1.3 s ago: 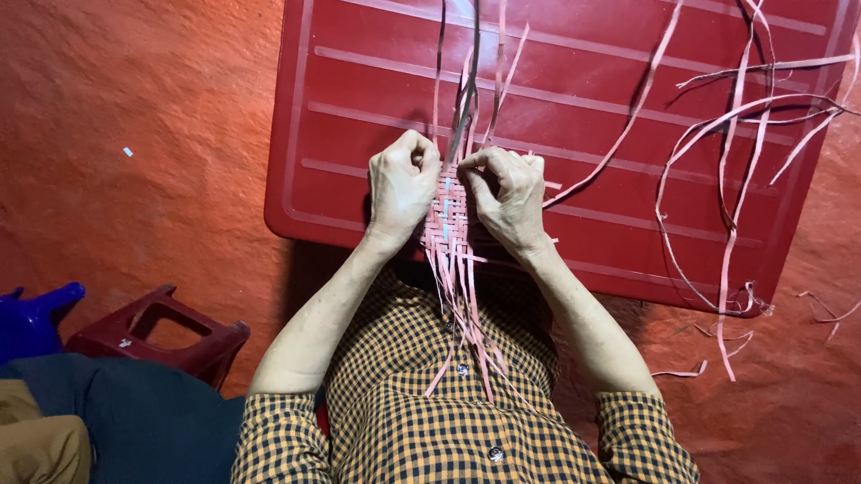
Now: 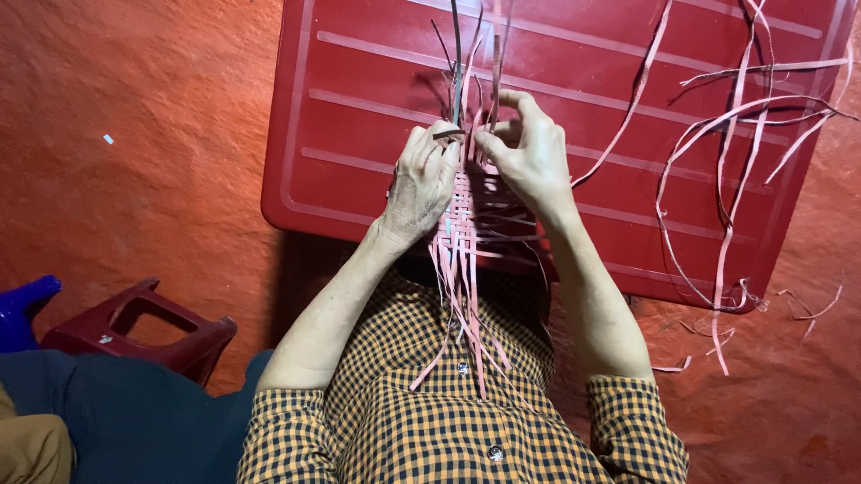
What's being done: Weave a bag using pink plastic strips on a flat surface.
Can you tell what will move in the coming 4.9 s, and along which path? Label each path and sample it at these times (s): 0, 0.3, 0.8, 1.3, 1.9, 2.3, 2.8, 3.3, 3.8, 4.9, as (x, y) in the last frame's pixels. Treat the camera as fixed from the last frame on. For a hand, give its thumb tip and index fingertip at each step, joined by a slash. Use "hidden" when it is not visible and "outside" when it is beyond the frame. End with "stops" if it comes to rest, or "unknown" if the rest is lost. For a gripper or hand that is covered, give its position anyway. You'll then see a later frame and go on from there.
left hand: (455, 143)/(463, 147) (454, 145)/(462, 150) (449, 143)/(452, 149) (466, 143)/(472, 152) (469, 160)/(472, 154) (487, 159)/(477, 157) (480, 156)/(472, 155) (492, 157)/(477, 153) (488, 157)/(467, 156) (453, 180)/(435, 157)
right hand: (479, 137)/(495, 95) (473, 142)/(466, 122) (461, 133)/(483, 114) (488, 153)/(478, 157) (504, 179)/(494, 167) (511, 189)/(487, 172) (526, 194)/(493, 170) (506, 234)/(478, 208) (505, 231)/(478, 208) (481, 184)/(484, 148)

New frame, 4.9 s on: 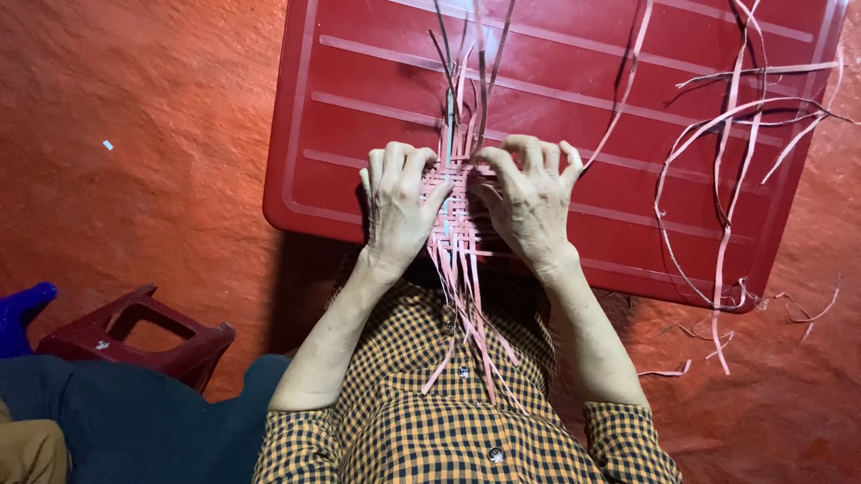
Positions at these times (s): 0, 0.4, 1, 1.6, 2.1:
left hand: (451, 186)/(433, 163) (454, 184)/(439, 161) (457, 180)/(439, 164) (446, 145)/(454, 136) (445, 142)/(449, 144)

